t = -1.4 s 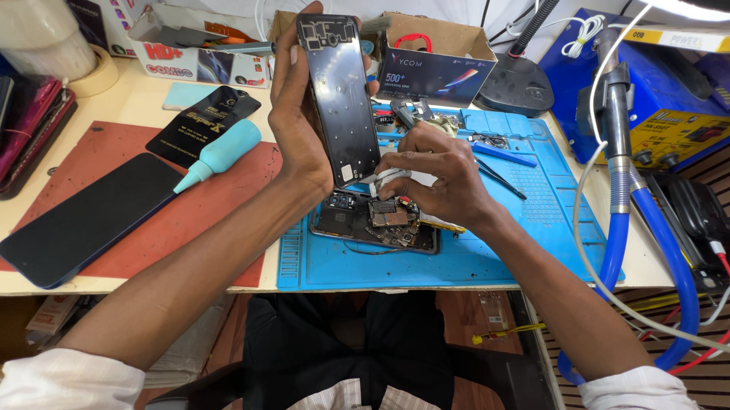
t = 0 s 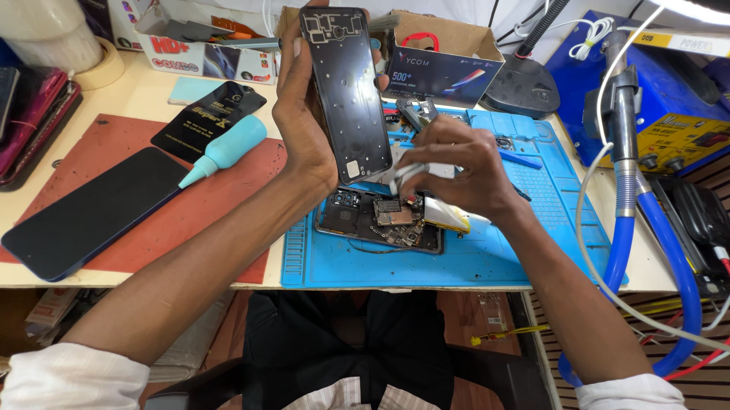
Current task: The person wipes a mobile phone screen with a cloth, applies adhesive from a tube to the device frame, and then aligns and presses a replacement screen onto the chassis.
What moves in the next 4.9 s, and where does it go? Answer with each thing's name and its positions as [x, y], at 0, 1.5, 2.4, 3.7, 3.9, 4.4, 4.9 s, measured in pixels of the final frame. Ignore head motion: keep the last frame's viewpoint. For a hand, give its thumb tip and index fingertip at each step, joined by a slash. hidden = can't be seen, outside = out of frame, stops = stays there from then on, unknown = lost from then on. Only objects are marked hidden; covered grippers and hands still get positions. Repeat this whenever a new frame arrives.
black phone frame: [347, 96] [366, 115] [343, 84] [357, 129] [355, 129] [373, 144] [403, 126]
replacement screen with silver back: [429, 166] [429, 166] [416, 136] [421, 110] [411, 115] [432, 112] [499, 88]
left hand: [299, 44]/[318, 7] [326, 54]/[383, 78] [311, 10]/[369, 32] [375, 93]/[375, 93] [375, 99]/[375, 99] [395, 107]/[405, 120] [397, 146]/[388, 107]
right hand: [401, 187]/[399, 162] [377, 351]/[361, 338] [418, 150]/[418, 118] [409, 185]/[382, 114] [442, 102]/[444, 66] [451, 107]/[446, 97] [525, 71]/[494, 63]

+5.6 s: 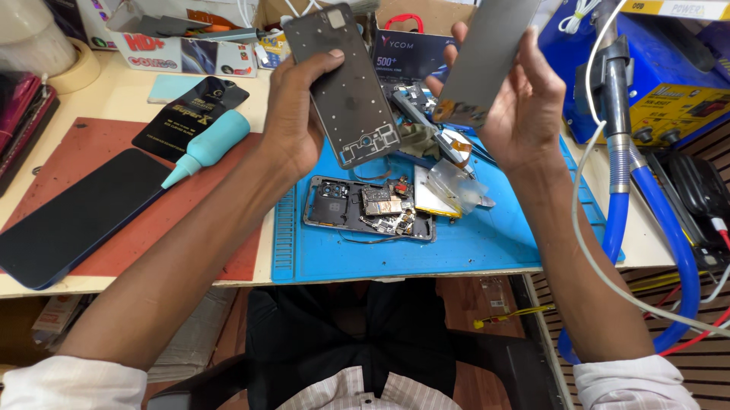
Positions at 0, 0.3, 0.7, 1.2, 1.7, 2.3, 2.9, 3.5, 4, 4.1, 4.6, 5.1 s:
black phone frame: [341, 87] [359, 108] [374, 108] [376, 111] [377, 111] [380, 107] [380, 120] [375, 139] [373, 143] [374, 145] [387, 138] [388, 141]
replacement screen with silver back: [485, 55] [444, 74] [415, 85] [417, 93] [416, 93] [407, 101] [387, 117] [380, 136] [377, 144] [377, 145] [390, 138] [392, 141]
left hand: [332, 54]/[340, 48] [322, 44]/[366, 58] [340, 51]/[354, 22] [352, 59]/[353, 25] [359, 70]/[352, 27] [363, 70]/[360, 28] [371, 79]/[372, 35] [356, 68]/[384, 54] [355, 64]/[395, 69] [355, 67]/[394, 68] [371, 59]/[402, 64] [381, 63]/[407, 68]
right hand: [538, 32]/[484, 18] [445, 76]/[457, 24] [406, 99]/[429, 42] [399, 100]/[429, 43] [394, 102]/[429, 45] [389, 109]/[417, 51] [377, 123]/[394, 68] [386, 119]/[397, 84] [397, 114]/[416, 74] [399, 114]/[415, 76] [406, 101]/[422, 69] [419, 89]/[412, 81]

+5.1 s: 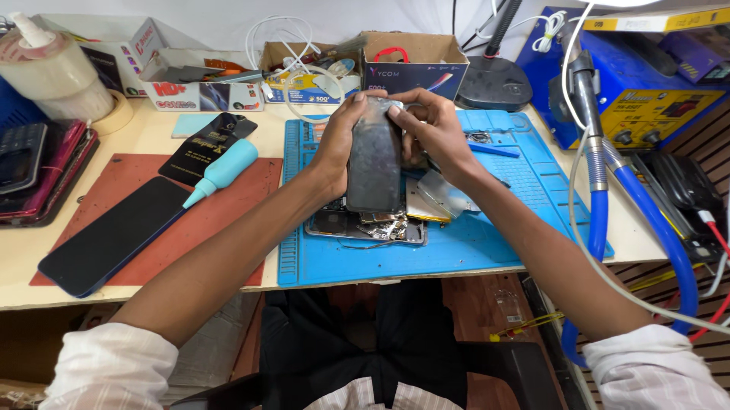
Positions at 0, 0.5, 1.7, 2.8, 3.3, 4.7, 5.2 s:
black phone frame: [372, 155] [373, 162] [380, 161] [387, 165] [375, 144] [377, 113] [380, 104]
replacement screen with silver back: [375, 155] [375, 161] [382, 161] [389, 165] [376, 144] [379, 113] [383, 104]
left hand: [360, 92]/[382, 95] [357, 96]/[385, 100] [377, 112]/[384, 101] [380, 107]/[386, 104] [370, 101]/[375, 98] [370, 138]/[355, 94] [375, 143]/[367, 104]
right hand: [392, 110]/[388, 105] [396, 111]/[394, 117] [398, 112]/[397, 117] [411, 102]/[408, 117] [394, 119]/[386, 123] [385, 144]/[388, 151] [388, 128]/[384, 137]

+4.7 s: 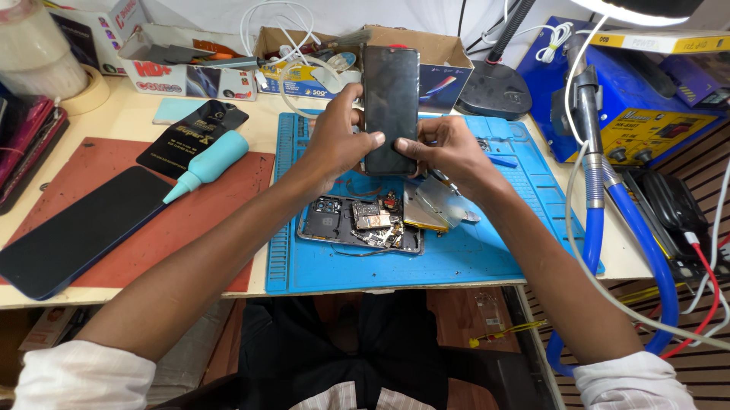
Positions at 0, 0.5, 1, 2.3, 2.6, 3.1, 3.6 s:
left hand: [379, 137]/[365, 89] [386, 144]/[379, 101] [381, 123]/[380, 112] [390, 153]/[386, 98] [388, 139]/[382, 100] [379, 108]/[380, 95] [391, 84]/[388, 71]
right hand: [396, 146]/[397, 152] [401, 129]/[395, 137] [399, 153]/[397, 125] [402, 151]/[395, 130] [397, 163]/[392, 144] [394, 176]/[392, 155] [417, 123]/[420, 115]

